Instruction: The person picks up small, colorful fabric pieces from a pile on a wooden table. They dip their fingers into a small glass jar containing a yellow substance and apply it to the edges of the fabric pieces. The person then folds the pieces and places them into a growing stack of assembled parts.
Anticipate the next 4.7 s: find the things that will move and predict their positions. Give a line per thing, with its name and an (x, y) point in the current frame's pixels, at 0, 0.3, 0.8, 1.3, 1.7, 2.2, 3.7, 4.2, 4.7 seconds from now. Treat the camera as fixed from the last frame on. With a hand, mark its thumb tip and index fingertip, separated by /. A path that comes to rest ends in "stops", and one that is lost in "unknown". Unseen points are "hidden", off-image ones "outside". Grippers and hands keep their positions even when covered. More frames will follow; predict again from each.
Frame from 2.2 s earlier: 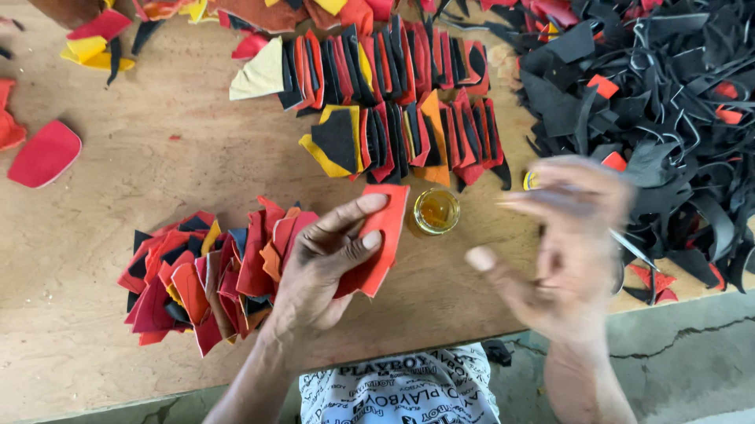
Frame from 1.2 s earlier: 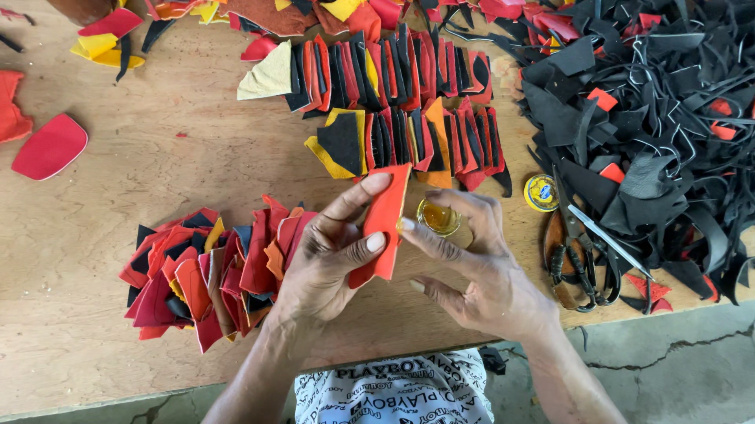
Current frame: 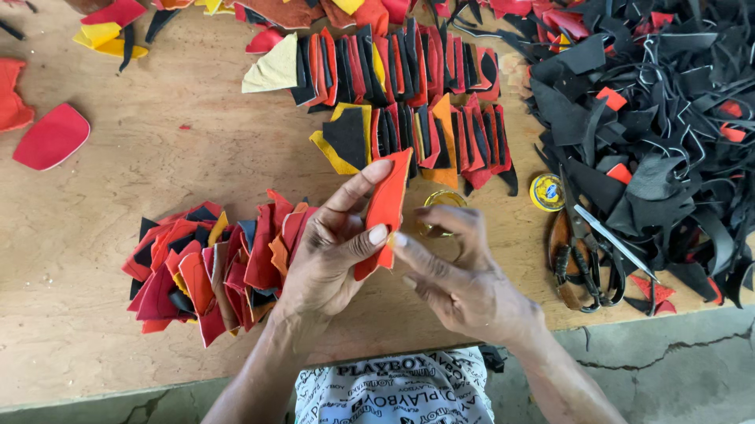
red-orange leather piece: (385, 213) (383, 214) (396, 220) (413, 232) (400, 221) (389, 198) (355, 140) (335, 123) (349, 134)
left hand: (382, 236)/(381, 167) (384, 237)/(381, 169) (390, 242)/(392, 174) (407, 261)/(407, 192) (397, 245)/(396, 177) (389, 218)/(365, 151) (311, 162)/(343, 144) (338, 145)/(347, 135) (345, 142)/(353, 128)
right hand: (406, 283)/(393, 245) (407, 282)/(395, 255) (441, 236)/(426, 202) (458, 201)/(438, 146) (444, 236)/(414, 200) (438, 304)/(408, 297) (428, 262)/(391, 240) (425, 253)/(394, 232) (424, 253)/(398, 228)

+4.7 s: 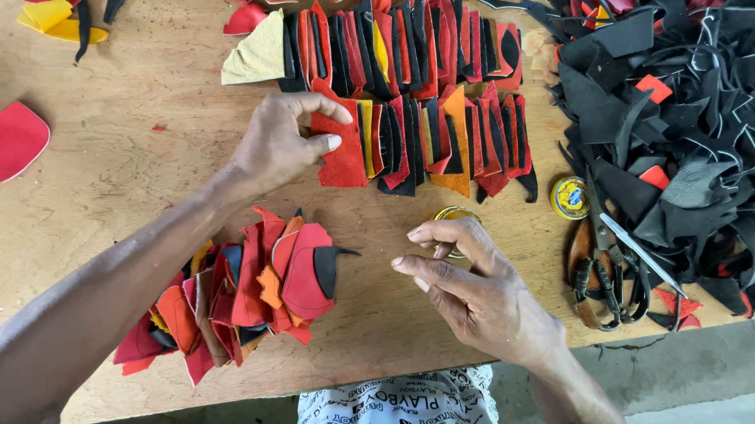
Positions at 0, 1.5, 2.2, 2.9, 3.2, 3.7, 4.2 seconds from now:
red-orange leather piece: (339, 139) (346, 157) (331, 166) stops
small black pointed leather piece: (326, 269) (326, 269) (342, 259) (360, 249) (346, 222) (360, 222) (389, 238)
left hand: (336, 140)/(344, 122) (329, 183)/(347, 144) (344, 256)/(331, 220) (343, 248)/(346, 226) (319, 224)/(321, 210) (343, 238)/(349, 208) (378, 254)/(381, 212)
right hand: (430, 282)/(401, 263) (444, 271)/(427, 254) (469, 267)/(455, 235) (467, 275)/(452, 231) (479, 284)/(467, 243) (479, 286)/(476, 252) (453, 318)/(478, 237)

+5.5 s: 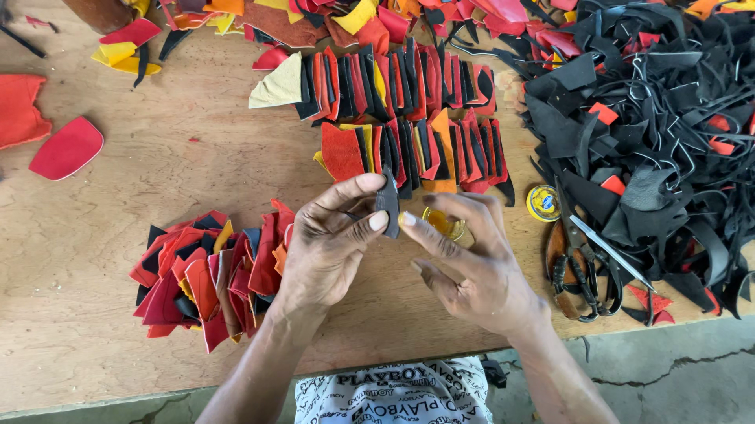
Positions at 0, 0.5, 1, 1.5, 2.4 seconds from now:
small black pointed leather piece: (388, 204) (389, 204) (393, 216) (397, 232) (398, 230)
left hand: (376, 219)/(376, 181) (377, 221)/(378, 185) (380, 231)/(383, 196) (384, 245)/(388, 209) (383, 243)/(388, 209)
right hand: (420, 267)/(407, 225) (433, 259)/(398, 242) (440, 248)/(412, 222) (430, 247)/(403, 228) (432, 260)/(406, 240)

